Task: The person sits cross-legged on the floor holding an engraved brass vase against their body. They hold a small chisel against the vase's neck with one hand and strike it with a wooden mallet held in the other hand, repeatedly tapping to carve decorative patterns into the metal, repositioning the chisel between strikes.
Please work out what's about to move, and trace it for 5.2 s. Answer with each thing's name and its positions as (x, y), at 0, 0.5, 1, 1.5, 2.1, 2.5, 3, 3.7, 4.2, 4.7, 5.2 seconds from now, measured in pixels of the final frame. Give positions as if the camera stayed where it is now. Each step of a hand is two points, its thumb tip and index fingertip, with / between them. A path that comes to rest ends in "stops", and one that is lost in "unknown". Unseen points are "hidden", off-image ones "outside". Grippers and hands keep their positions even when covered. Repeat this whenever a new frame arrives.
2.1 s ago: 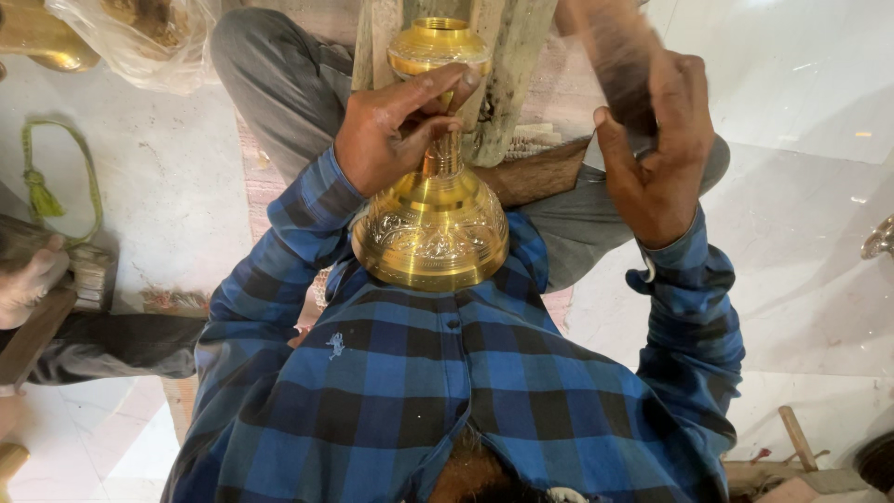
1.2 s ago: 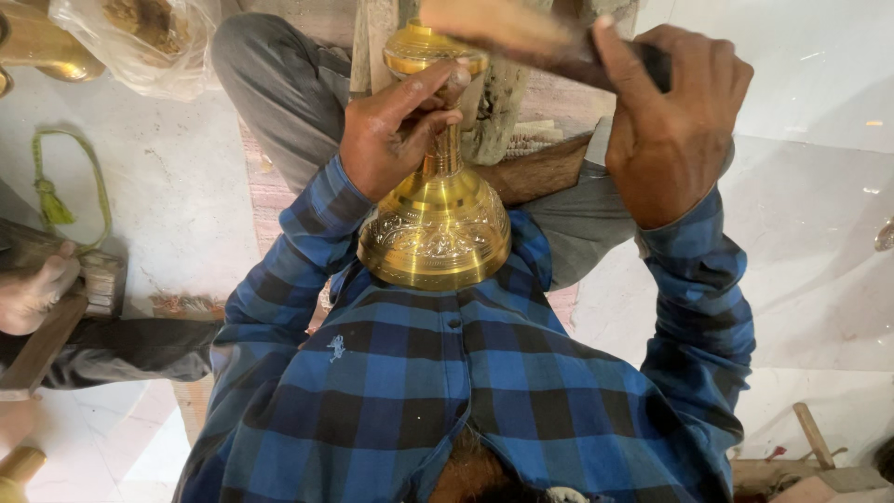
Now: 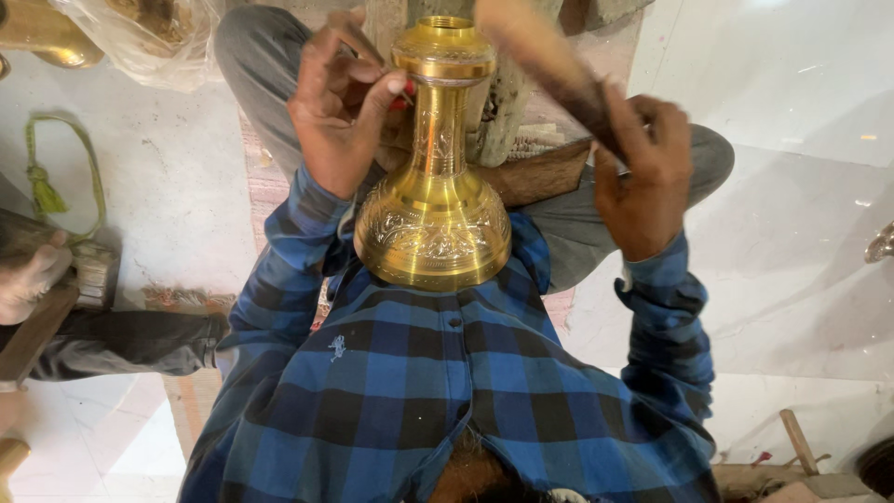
flat wooden mallet: (570, 81) (540, 101) (536, 90) (556, 96) (586, 93) (551, 97) (558, 84) (543, 110) (550, 106) (567, 139) (565, 149)
small metal chisel: (388, 80) (423, 115) (454, 115) (453, 124) (459, 119) (430, 129) (433, 131) (426, 139) (440, 148) hidden hidden
left hand: (401, 79)/(356, 21) (442, 124)/(422, 74) (467, 134)/(467, 86) (459, 129)/(467, 88) (462, 137)/(466, 99) (447, 132)/(435, 97) (448, 143)/(437, 115) (446, 143)/(432, 120) (449, 144)/(446, 123) (436, 161)/(439, 143) (437, 166)/(437, 140)
right hand: (604, 138)/(612, 84) (554, 167)/(567, 109) (574, 152)/(582, 95) (635, 129)/(594, 83) (627, 140)/(620, 85) (619, 137)/(587, 89) (640, 139)/(607, 85) (621, 139)/(584, 105) (623, 133)/(572, 95) (643, 151)/(595, 122) (622, 156)/(594, 123)

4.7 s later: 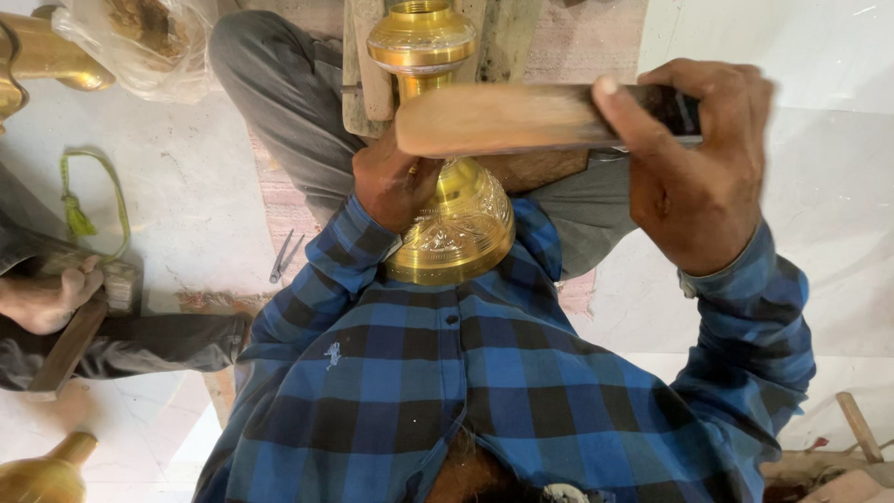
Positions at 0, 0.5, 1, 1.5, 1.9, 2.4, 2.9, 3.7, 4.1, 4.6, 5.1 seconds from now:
flat wooden mallet: (570, 116) (569, 128) (575, 123) (571, 140) (591, 135) (579, 129) (619, 141) (609, 73) (576, 101) (577, 97) (569, 59)
small metal chisel: hidden hidden hidden hidden hidden hidden (447, 139) (444, 119) (443, 128) (451, 121) (432, 102)
left hand: (441, 151)/(441, 132) (443, 155)/(440, 129) (442, 154)/(443, 127) (442, 164)/(445, 133) (440, 160)/(443, 126) (440, 153)/(442, 129) (435, 156)/(445, 117) (445, 137)/(446, 84) (453, 137)/(446, 102) (450, 125)/(452, 90) (443, 125)/(433, 69)
right hand: (656, 122)/(598, 95) (632, 130)/(597, 96) (637, 132)/(604, 100) (631, 133)/(601, 101) (647, 140)/(598, 135) (637, 128)/(607, 101) (639, 150)/(625, 109) (630, 121)/(627, 63) (654, 114)/(604, 86) (648, 133)/(618, 92) (634, 107)/(613, 55)

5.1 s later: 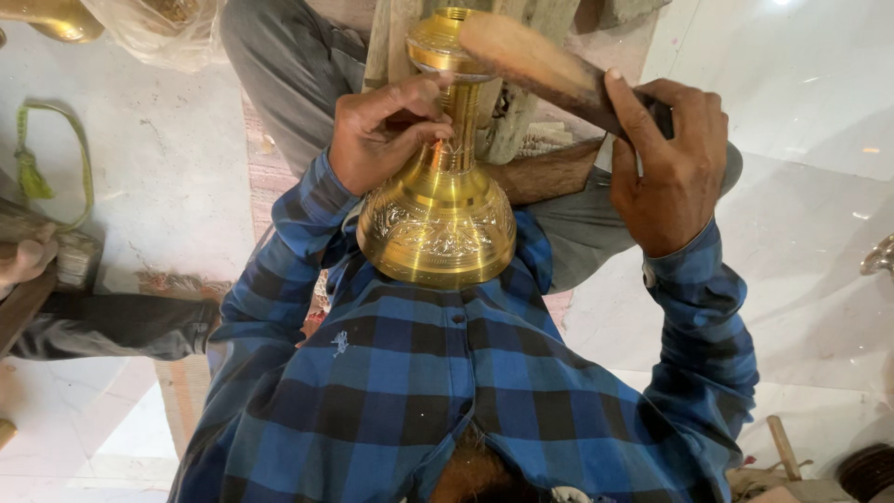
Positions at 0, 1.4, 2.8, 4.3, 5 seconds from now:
flat wooden mallet: (576, 84) (606, 55) (533, 167) (582, 108) (573, 71)
small metal chisel: (440, 106) (446, 104) (347, 136) (445, 125) (437, 115)
left hand: (447, 130)/(446, 74) (449, 132)/(446, 94) (362, 148)/(350, 112) (453, 140)/(452, 114) (445, 131)/(435, 90)
right hand: (630, 137)/(620, 86) (670, 85)/(604, 43) (515, 199)/(508, 184) (653, 138)/(627, 91) (644, 109)/(616, 63)

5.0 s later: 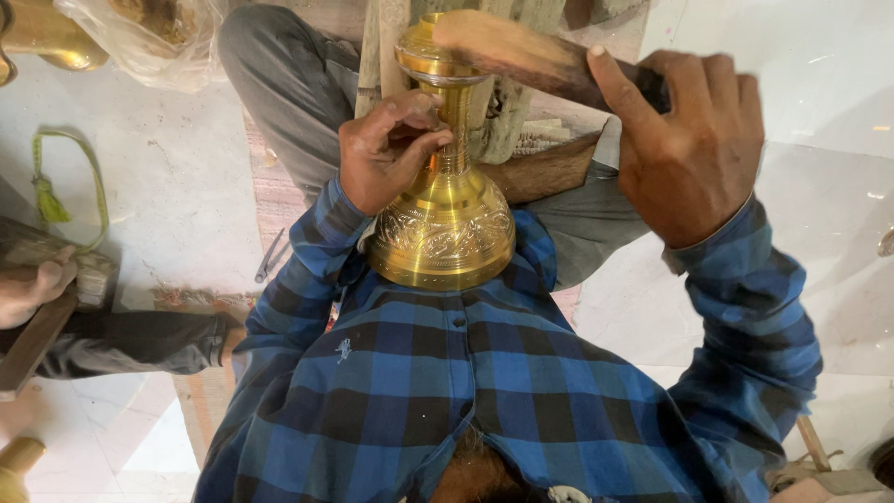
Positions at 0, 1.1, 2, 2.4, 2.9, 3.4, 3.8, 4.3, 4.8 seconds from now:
flat wooden mallet: (566, 67) (565, 68) (550, 110) (589, 100) (554, 108) (541, 98) (544, 105) (556, 89) (568, 74)
small metal chisel: (434, 119) (425, 134) hidden hidden hidden hidden hidden (438, 131) (454, 137)
left hand: (443, 135)/(430, 95) (440, 141)/(420, 126) (440, 150)/(424, 130) (438, 150)/(424, 129) (438, 146)/(425, 122) (442, 144)/(428, 123) (435, 144)/(435, 122) (450, 148)/(438, 101) (457, 163)/(451, 105)
right hand: (639, 100)/(607, 56) (669, 93)/(604, 63) (604, 111)/(542, 72) (645, 118)/(572, 88) (620, 112)/(561, 80) (639, 105)/(570, 81) (662, 110)/(594, 84) (590, 145)/(596, 86) (606, 129)/(606, 69)

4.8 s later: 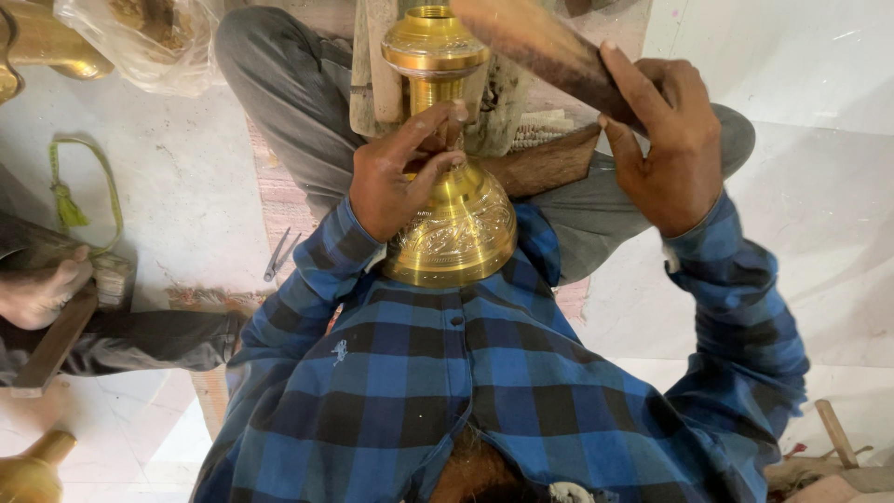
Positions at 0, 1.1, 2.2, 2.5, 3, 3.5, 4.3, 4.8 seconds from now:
flat wooden mallet: (570, 63) (576, 64) (639, 54) (584, 79) (634, 69) (585, 78) (570, 37) (559, 50)
small metal chisel: (455, 131) (446, 136) (464, 121) (461, 131) (472, 125) (453, 121) (437, 131) (442, 132)
left hand: (459, 158)/(451, 100) (457, 155)/(445, 96) (459, 156)/(463, 89) (461, 156)/(465, 86) (462, 158)/(475, 88) (454, 147)/(457, 81) (450, 153)/(432, 103) (448, 152)/(436, 104)
right hand: (611, 118)/(608, 56) (650, 63)/(614, 24) (638, 97)/(628, 30) (632, 95)/(634, 29) (624, 109)/(645, 31) (642, 122)/(637, 65) (647, 82)/(616, 22) (645, 68)/(606, 19)

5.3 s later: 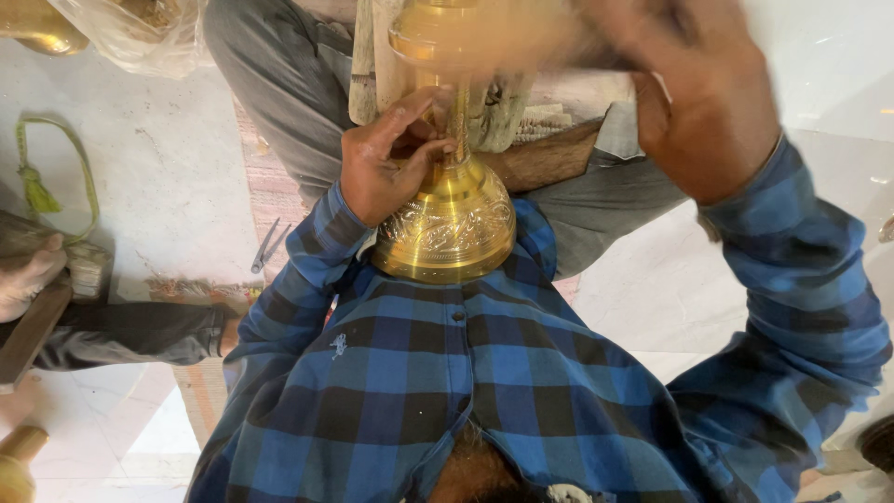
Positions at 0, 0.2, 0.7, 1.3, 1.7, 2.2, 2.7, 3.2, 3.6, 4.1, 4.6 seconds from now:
flat wooden mallet: (573, 31) (645, 29) (562, 60) (601, 176) (661, 197) (657, 186) (584, 200) (588, 194) (574, 134) (575, 60) (576, 61)
small metal chisel: (441, 120) (444, 117) (455, 134) (493, 154) (494, 156) (495, 156) (498, 158) (499, 159) (457, 122) (461, 114) (464, 117)
left hand: (431, 142)/(433, 88) (440, 142)/(435, 85) (458, 149)/(469, 108) (472, 178)/(516, 150) (474, 177)/(520, 150) (473, 174)/(523, 149) (470, 170)/(529, 150) (477, 175)/(534, 148) (458, 149)/(469, 90) (461, 148)/(464, 78) (461, 146)/(465, 80)
right hand: (633, 61)/(612, 5) (614, 69)/(620, 9) (579, 115)/(595, 41) (569, 220)/(613, 175) (584, 234)/(629, 194) (585, 233)/(620, 192) (591, 234)/(633, 201) (594, 231)/(620, 189) (586, 183)/(606, 132) (615, 108)/(612, 49) (643, 92)/(621, 20)

